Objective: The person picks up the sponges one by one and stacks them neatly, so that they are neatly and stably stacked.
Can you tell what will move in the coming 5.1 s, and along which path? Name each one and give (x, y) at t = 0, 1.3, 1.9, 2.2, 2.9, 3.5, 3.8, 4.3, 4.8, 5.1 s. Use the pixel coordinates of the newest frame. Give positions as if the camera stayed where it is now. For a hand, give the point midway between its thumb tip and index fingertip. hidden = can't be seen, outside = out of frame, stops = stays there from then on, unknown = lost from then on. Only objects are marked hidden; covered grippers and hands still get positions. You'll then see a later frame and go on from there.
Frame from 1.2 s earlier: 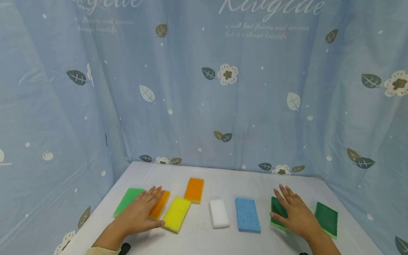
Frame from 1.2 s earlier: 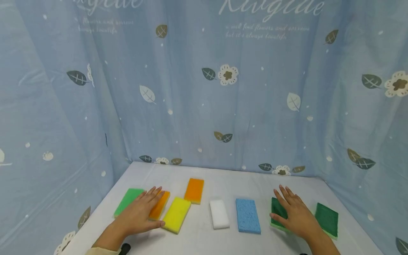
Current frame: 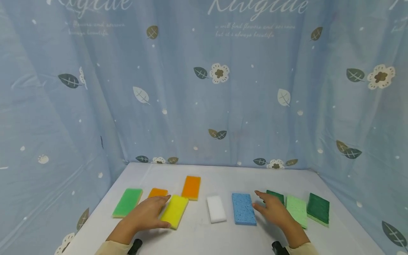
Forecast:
blue sponge: (244, 209) (244, 209) (243, 208) (238, 207) (226, 207) (226, 207) (228, 208) (228, 210) stops
white sponge: (216, 209) (216, 209) (217, 208) (218, 208) (212, 201) (216, 203) (220, 203) (224, 203) stops
left hand: (168, 212) (195, 209) (211, 210) (211, 211) (207, 204) (211, 206) (215, 205) (220, 206) stops
right hand: (253, 200) (244, 206) (244, 210) (239, 210) (228, 210) stops

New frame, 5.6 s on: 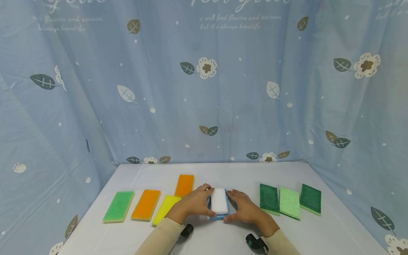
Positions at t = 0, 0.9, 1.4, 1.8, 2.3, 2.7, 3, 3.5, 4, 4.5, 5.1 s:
yellow sponge: (166, 209) (166, 209) (166, 209) (166, 209) (166, 209) (168, 214) (169, 215) (169, 214) (169, 216) (171, 214) (176, 212)
left hand: (215, 204) (215, 204) (211, 204) (188, 204) (169, 209) (165, 214) (162, 214) (161, 214) (163, 213) (164, 212) (168, 209)

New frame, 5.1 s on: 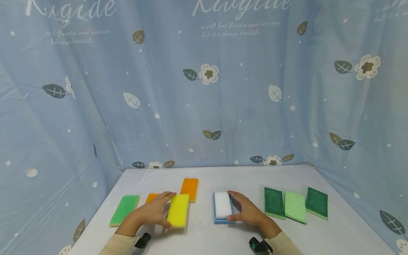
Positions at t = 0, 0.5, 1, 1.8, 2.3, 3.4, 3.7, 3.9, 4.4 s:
blue sponge: (224, 212) (224, 211) (224, 211) (225, 216) (224, 218) stops
yellow sponge: (178, 211) (187, 206) (204, 204) (219, 202) (223, 202) stops
left hand: (172, 212) (182, 208) (199, 204) (214, 203) (218, 202) stops

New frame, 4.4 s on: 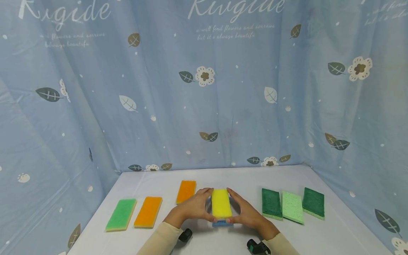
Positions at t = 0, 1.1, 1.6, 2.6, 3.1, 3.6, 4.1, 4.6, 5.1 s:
left hand: (215, 206) (206, 205) (190, 199) (182, 197) (182, 198) (182, 195) (182, 195) (183, 195) (186, 195)

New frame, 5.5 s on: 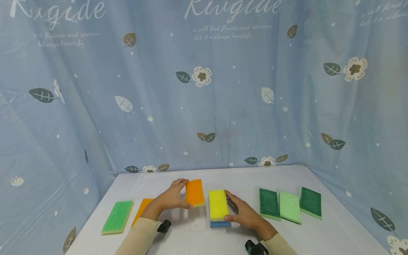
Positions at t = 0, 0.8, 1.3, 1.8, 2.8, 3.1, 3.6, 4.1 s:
yellow sponge: (219, 205) (219, 205) (220, 208) (221, 212) (220, 217) stops
orange sponge: (194, 193) (202, 195) (209, 197) (213, 198) (218, 200) stops
left hand: (189, 195) (197, 197) (204, 199) (208, 200) (213, 201) stops

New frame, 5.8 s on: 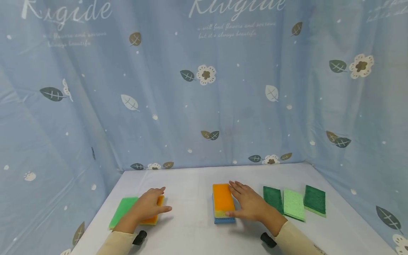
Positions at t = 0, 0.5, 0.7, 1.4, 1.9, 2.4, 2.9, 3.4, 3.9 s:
orange sponge: (154, 212) (154, 212) (151, 210) (153, 209) (155, 211) (161, 207) (168, 198) (177, 198) (185, 194)
left hand: (167, 200) (150, 204) (150, 207) (153, 205) (152, 203) (154, 202) (160, 196) (169, 195) (177, 193)

